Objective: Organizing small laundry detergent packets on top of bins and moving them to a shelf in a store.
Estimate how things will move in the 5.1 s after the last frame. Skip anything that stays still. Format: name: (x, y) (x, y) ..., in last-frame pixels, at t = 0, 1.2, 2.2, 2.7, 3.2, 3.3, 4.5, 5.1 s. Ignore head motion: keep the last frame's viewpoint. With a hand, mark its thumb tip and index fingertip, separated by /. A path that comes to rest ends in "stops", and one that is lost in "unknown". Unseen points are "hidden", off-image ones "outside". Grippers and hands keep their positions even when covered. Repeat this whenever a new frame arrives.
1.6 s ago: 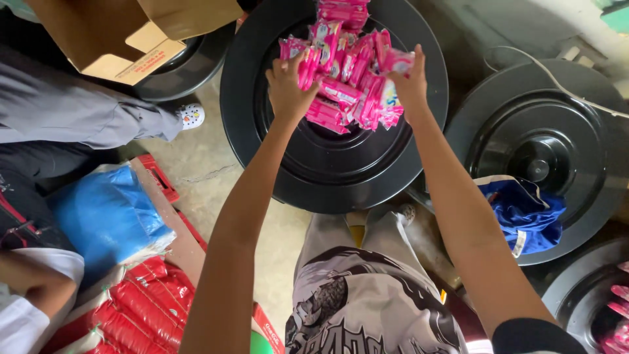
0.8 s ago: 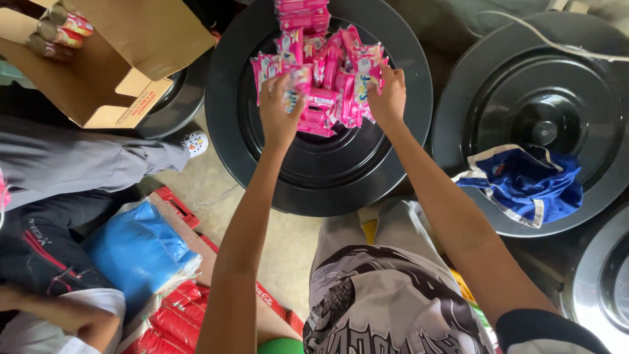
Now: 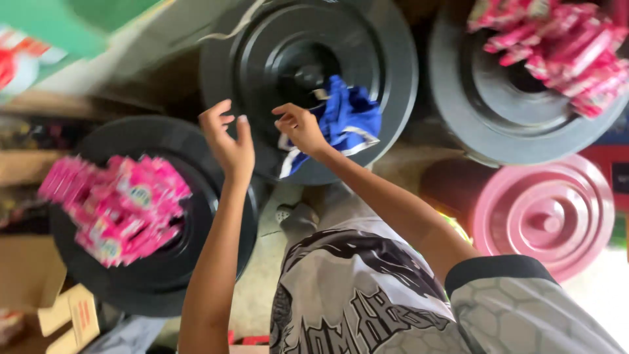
bunch of pink Surf packets: hidden (526, 38) (465, 114) (269, 131) (87, 278) (115, 254) (95, 226) (95, 226)
bunch of pink Surf packets: hidden (572, 60) (556, 97) (356, 76) (154, 196) (172, 194) (186, 132) (186, 132)
left hand: (244, 119)/(229, 101) (505, 70)/(523, 50) (439, 126)/(450, 118) (247, 143)/(266, 105) (71, 266)/(104, 246) (105, 238)/(117, 236) (93, 148)/(61, 153) (438, 38)/(438, 15)
right hand: (280, 125)/(273, 111) (588, 80)/(545, 75) (524, 110)/(539, 103) (386, 42)/(355, 73) (151, 197)/(134, 174) (165, 196)/(153, 173) (214, 117)/(203, 97) (479, 47)/(483, 46)

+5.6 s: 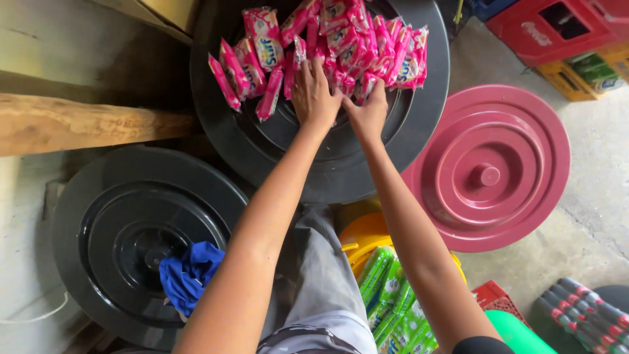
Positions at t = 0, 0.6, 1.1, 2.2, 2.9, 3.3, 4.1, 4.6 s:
bunch of pink Surf packets: hidden hidden (309, 76) outside outside outside outside outside
bunch of pink Surf packets: hidden (366, 84) (354, 76) (258, 272) outside outside outside outside
left hand: (334, 90)/(319, 59) (338, 73)/(330, 62) (310, 88)/(303, 70) outside outside outside outside outside
right hand: (343, 95)/(368, 79) (349, 96)/(371, 74) (327, 87)/(356, 82) (282, 338)/(224, 327) outside outside outside outside

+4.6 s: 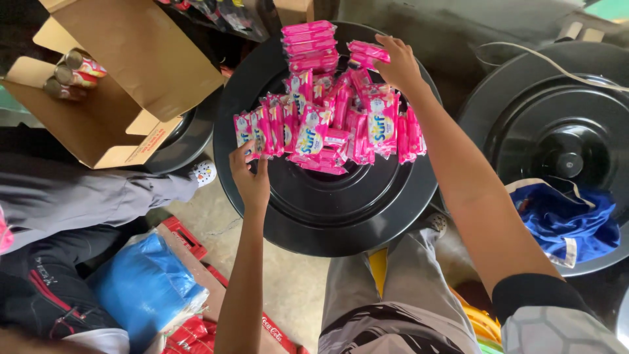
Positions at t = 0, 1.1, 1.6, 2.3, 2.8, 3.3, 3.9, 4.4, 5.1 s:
bunch of pink Surf packets: (252, 134) hidden hidden hidden hidden hidden (285, 127) stops
bunch of pink Surf packets: (368, 55) (409, 71) stops
bunch of pink Surf packets: hidden hidden hidden outside outside outside outside (324, 208) (311, 159)
bunch of pink Surf packets: hidden hidden hidden outside outside outside outside (432, 184) (352, 168)
left hand: (266, 159)/(255, 141) outside outside outside outside outside outside/(616, 180) (333, 191)/(303, 188) (335, 160)/(306, 147)
right hand: (378, 64)/(378, 35) outside outside outside outside outside outside (423, 175)/(442, 154) (352, 179)/(352, 157)

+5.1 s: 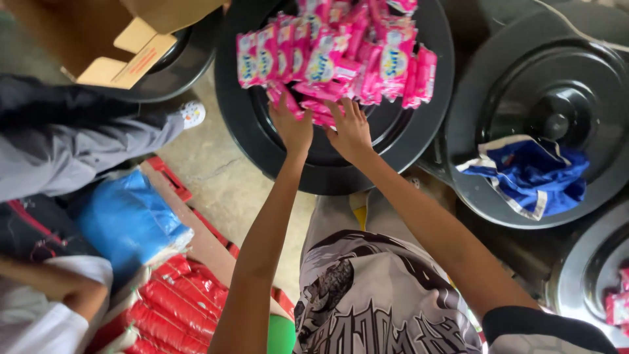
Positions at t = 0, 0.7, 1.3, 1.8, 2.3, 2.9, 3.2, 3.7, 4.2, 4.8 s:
bunch of pink Surf packets: (324, 112) (427, 144) (427, 144) (427, 144) (427, 144) (427, 144) (427, 144) (427, 144) (427, 144) hidden
bunch of pink Surf packets: hidden hidden outside outside outside outside outside outside outside (306, 136)
bunch of pink Surf packets: outside outside outside (623, 312) (607, 313) outside outside outside outside (379, 134)
left hand: (312, 109)/(284, 92) (451, 98)/(430, 61) outside (624, 293)/outside outside (611, 282)/(617, 268) outside outside (600, 136)/(616, 142) (295, 125)/(301, 122)
right hand: (325, 127)/(327, 103) (516, 172)/(525, 159) outside (609, 318)/(599, 328) (595, 300)/(579, 321) outside outside outside outside (400, 112)/(378, 102)

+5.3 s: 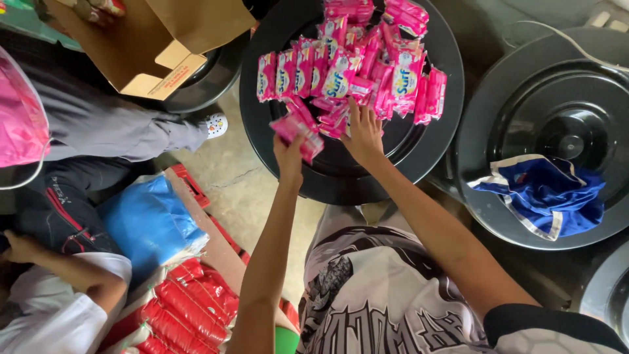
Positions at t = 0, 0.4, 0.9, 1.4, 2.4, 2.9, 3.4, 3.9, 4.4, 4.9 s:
bunch of pink Surf packets: (298, 135) (293, 120) (330, 92) stops
bunch of pink Surf packets: (336, 120) (356, 122) hidden hidden hidden hidden (372, 104) (372, 104) hidden hidden
bunch of pink Surf packets: outside outside outside outside outside outside (478, 126) (346, 142) (358, 121) (358, 121)
bunch of pink Surf packets: outside outside outside outside outside outside (541, 155) (411, 114) (393, 105) (407, 107)
left hand: (306, 134)/(286, 128) (303, 133)/(273, 123) (414, 109)/(380, 75) outside outside outside (432, 98)/(438, 107) (333, 137)/(338, 140) (373, 126)/(357, 139) outside
right hand: (344, 137)/(351, 98) (355, 142)/(369, 107) (453, 174)/(478, 148) outside outside outside (540, 138)/(524, 133) (402, 107)/(431, 105) (392, 120)/(409, 95) outside

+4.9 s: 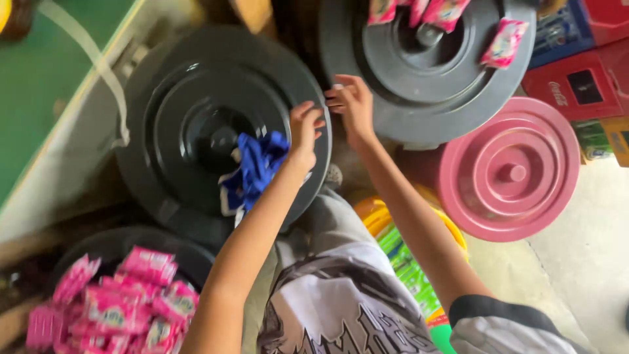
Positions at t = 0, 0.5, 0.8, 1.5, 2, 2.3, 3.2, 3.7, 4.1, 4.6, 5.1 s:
bunch of pink Surf packets: hidden outside outside outside (297, 64) (142, 255) (158, 344) outside hidden hidden hidden
bunch of pink Surf packets: (445, 12) (445, 12) (457, 11) (465, 24) (368, 62) (243, 157) (157, 300) (138, 292) hidden hidden hidden
pink Surf packet: (381, 11) (381, 11) (381, 11) (381, 11) (381, 11) (381, 11) (381, 11) (381, 11) (381, 11) (315, 25) (408, 32)
bunch of pink Surf packets: outside outside outside outside outside outside outside outside outside (357, 10) (438, 39)
left hand: (320, 110)/(311, 104) (442, 18)/outside (429, 1)/outside outside (280, 63)/(289, 60) (139, 215)/(148, 217) (161, 336)/(159, 341) (141, 278)/(113, 297) (310, 59)/(298, 45) (322, 26)/(313, 8) (402, 39)/(397, 17)
right hand: (339, 89)/(338, 77) (485, 9)/(483, 20) outside/(471, 14) (475, 19)/(470, 19) (383, 53)/(372, 47) (242, 146)/(235, 149) (162, 305)/(145, 280) (191, 246)/(175, 237) (333, 45)/(335, 33) (358, 17)/(367, 10) (421, 41)/(444, 35)

